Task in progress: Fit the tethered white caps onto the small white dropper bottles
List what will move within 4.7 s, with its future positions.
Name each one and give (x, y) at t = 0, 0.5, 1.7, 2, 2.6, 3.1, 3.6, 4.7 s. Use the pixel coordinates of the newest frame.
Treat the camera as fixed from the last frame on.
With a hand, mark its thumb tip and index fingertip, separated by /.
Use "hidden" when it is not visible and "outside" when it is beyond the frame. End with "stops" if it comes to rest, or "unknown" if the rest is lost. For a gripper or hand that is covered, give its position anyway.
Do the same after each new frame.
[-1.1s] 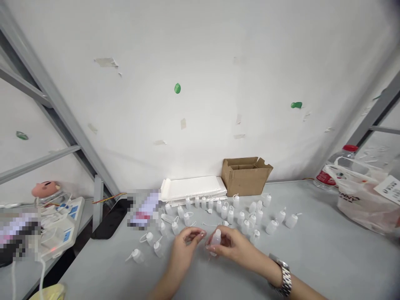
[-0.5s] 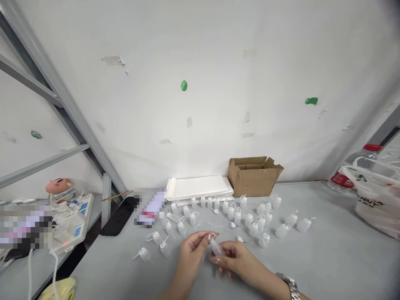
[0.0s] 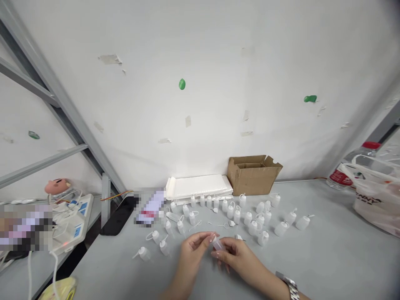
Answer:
thin white tether with cap: (212, 238) (213, 238) (217, 239) (212, 237) (206, 249) (218, 250) (219, 244) (218, 226)
left hand: (214, 236)/(215, 235) (220, 238)/(220, 234) (209, 230)/(215, 229) (211, 232)/(219, 234) (208, 229)/(214, 226) (212, 232)/(220, 236) (211, 231)/(218, 232) (212, 230)/(219, 231)
right hand: (211, 251)/(213, 257) (221, 246)/(215, 246) (217, 245)/(215, 251) (220, 239)/(222, 255) (217, 239)/(215, 246) (220, 240)/(222, 260) (214, 246)/(213, 251) (218, 241)/(218, 256)

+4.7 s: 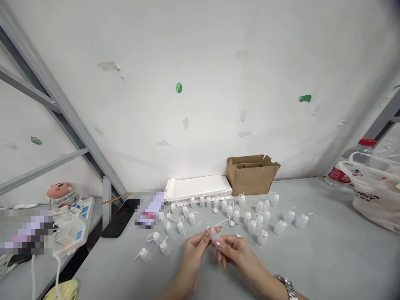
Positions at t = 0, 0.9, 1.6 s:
small translucent dropper bottle: (216, 238) (238, 215) (222, 231)
thin white tether with cap: (217, 225) (246, 207) (224, 220)
small white nozzle cap: (239, 236) hidden (205, 223)
left hand: (211, 230)/(219, 231) (232, 235)/(236, 242) (206, 225)/(207, 219)
right hand: (216, 240)/(217, 255) (240, 222)/(232, 221) (221, 235)/(216, 233)

